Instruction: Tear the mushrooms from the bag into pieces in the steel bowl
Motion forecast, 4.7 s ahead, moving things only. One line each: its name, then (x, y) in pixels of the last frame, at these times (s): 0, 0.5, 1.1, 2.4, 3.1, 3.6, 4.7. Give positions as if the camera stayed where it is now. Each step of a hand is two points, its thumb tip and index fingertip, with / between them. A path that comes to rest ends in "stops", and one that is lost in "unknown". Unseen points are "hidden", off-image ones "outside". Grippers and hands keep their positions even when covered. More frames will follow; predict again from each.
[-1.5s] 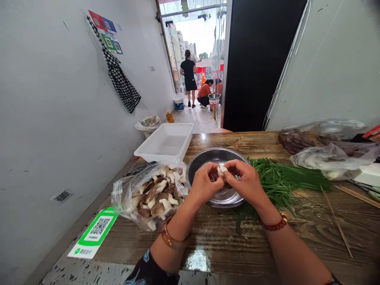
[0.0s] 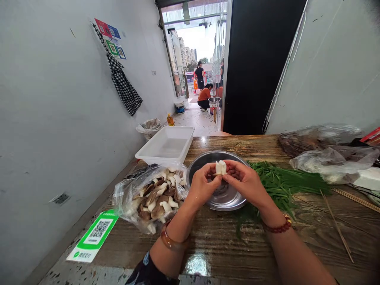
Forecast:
oyster mushroom with thick white stem: (221, 169) (220, 171) (215, 185) (215, 185) (215, 185) (215, 185) hidden
oyster mushroom with slender stem: hidden hidden hidden hidden (161, 172) (220, 169) (221, 172)
left hand: (221, 176)/(224, 168) (218, 179)/(221, 177) (210, 166)/(210, 160) (162, 197)/(161, 195) (164, 177)/(161, 175) (226, 172)/(219, 168) (220, 177)/(223, 176)
right hand: (223, 176)/(220, 163) (231, 175)/(223, 169) (235, 166)/(231, 162) (231, 170)/(227, 167) (232, 170)/(227, 167) (229, 173)/(222, 165) (225, 176)/(223, 176)

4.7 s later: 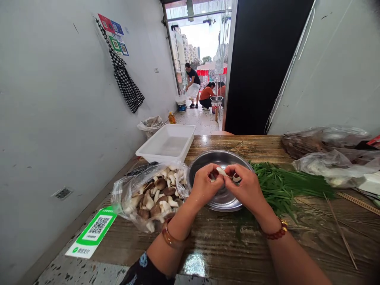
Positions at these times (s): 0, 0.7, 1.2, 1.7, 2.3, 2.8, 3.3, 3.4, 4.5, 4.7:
left hand: (220, 177)/(224, 176) (223, 177)/(223, 180) (226, 179)/(229, 179) (221, 178)/(223, 179) (223, 175)/(223, 171) (222, 177)/(222, 175) (220, 180)/(221, 179) (221, 181)/(222, 179) (226, 179)/(224, 178) (228, 179)/(224, 178)

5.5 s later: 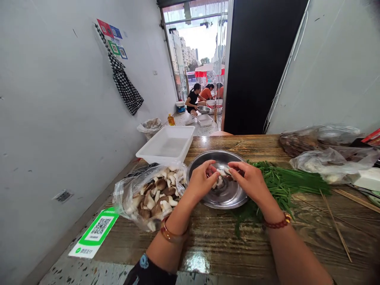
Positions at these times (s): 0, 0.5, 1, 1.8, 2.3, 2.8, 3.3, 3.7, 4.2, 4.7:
oyster mushroom with slender stem: (221, 173) (211, 184) (211, 184) (211, 184) (211, 184) (211, 184) hidden hidden hidden hidden
brown-capped oyster mushroom: hidden hidden hidden hidden (163, 192) (191, 181) (225, 169) (222, 170) (220, 177) (219, 178)
left hand: (218, 174)/(217, 163) (188, 160)/(188, 157) (164, 193)/(168, 191) (168, 195)/(168, 194) (160, 191)/(165, 186) (184, 184)/(185, 177) (225, 172)/(224, 169) (222, 175)/(223, 174) (220, 181)/(221, 182) (219, 182)/(221, 182)
right hand: (231, 169)/(226, 167) (231, 167)/(228, 165) (231, 170)/(228, 168) (231, 168)/(226, 166) (231, 168)/(226, 166) (228, 172)/(223, 169) (228, 169)/(223, 168) (225, 174)/(223, 173) (222, 180)/(220, 175) (221, 182)/(221, 176)

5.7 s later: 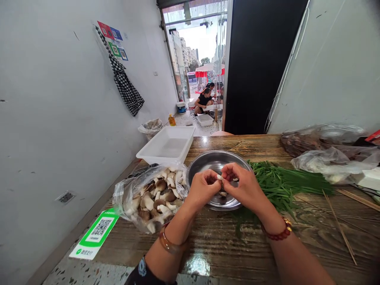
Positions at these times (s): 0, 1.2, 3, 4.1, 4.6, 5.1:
large oyster mushroom: hidden hidden hidden (183, 166) (199, 167) (216, 167)
left hand: (222, 183)/(221, 184) (226, 180)/(219, 180) (219, 180)/(223, 175) (208, 170)/(209, 172) (198, 170)/(203, 167) (213, 173)/(210, 165)
right hand: (225, 182)/(222, 175) (223, 179)/(226, 174) (193, 179)/(188, 171) (182, 170)/(181, 168) (208, 182)/(205, 172) (219, 174)/(214, 166)

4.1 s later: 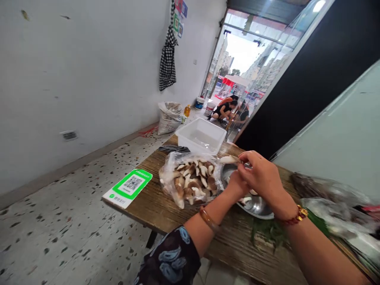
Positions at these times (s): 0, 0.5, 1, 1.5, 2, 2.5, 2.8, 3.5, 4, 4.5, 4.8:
large oyster mushroom: (229, 160) (253, 168) (259, 173) (257, 180) (257, 182) (265, 177) (258, 180) (249, 179) (249, 179) (249, 179) hidden
brown-capped oyster mushroom: hidden hidden hidden hidden hidden hidden hidden hidden (204, 169) (249, 178) (266, 179)
left hand: (257, 174)/(258, 175) (257, 170)/(256, 169) (262, 178)/(257, 169) (258, 185)/(260, 171) (258, 187)/(260, 174) (257, 178)/(257, 170) (254, 168)/(253, 164) (200, 170)/(203, 168) (202, 171)/(204, 170) (251, 179)/(246, 177) (268, 182)/(263, 176)
right hand: (240, 164)/(239, 162) (262, 183)/(261, 174) (264, 180)/(260, 172) (264, 187)/(262, 181) (266, 188)/(261, 179) (270, 183)/(265, 176) (268, 183)/(262, 176) (266, 184)/(261, 178) (269, 184)/(261, 178) (277, 185)/(268, 177) (271, 185)/(266, 178)

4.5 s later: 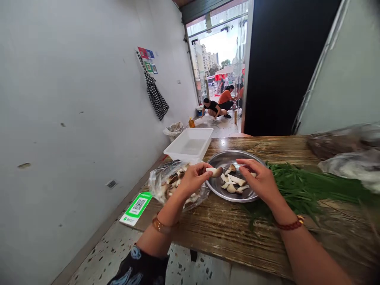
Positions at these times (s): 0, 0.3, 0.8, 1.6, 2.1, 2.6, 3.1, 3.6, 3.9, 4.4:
brown-capped oyster mushroom: (215, 171) (234, 166) (236, 167) (235, 170) (237, 170) (236, 171) (235, 173) (237, 175) (237, 174) (237, 169)
left hand: (214, 172)/(214, 171) (235, 168)/(233, 163) (236, 170)/(236, 169) (234, 173)/(236, 172) (237, 172)/(237, 174) (236, 173)/(236, 174) (234, 175)/(236, 177) (238, 176)/(240, 178) (236, 177)/(238, 179) (239, 174)/(238, 173)
right hand: (241, 169)/(236, 163) (239, 170)/(234, 165) (239, 170)/(237, 170) (238, 172)/(238, 174) (239, 171)/(240, 174) (239, 173)/(239, 174) (239, 175)/(238, 176) (240, 177)/(238, 176) (241, 177)/(238, 177) (240, 172)/(239, 170)

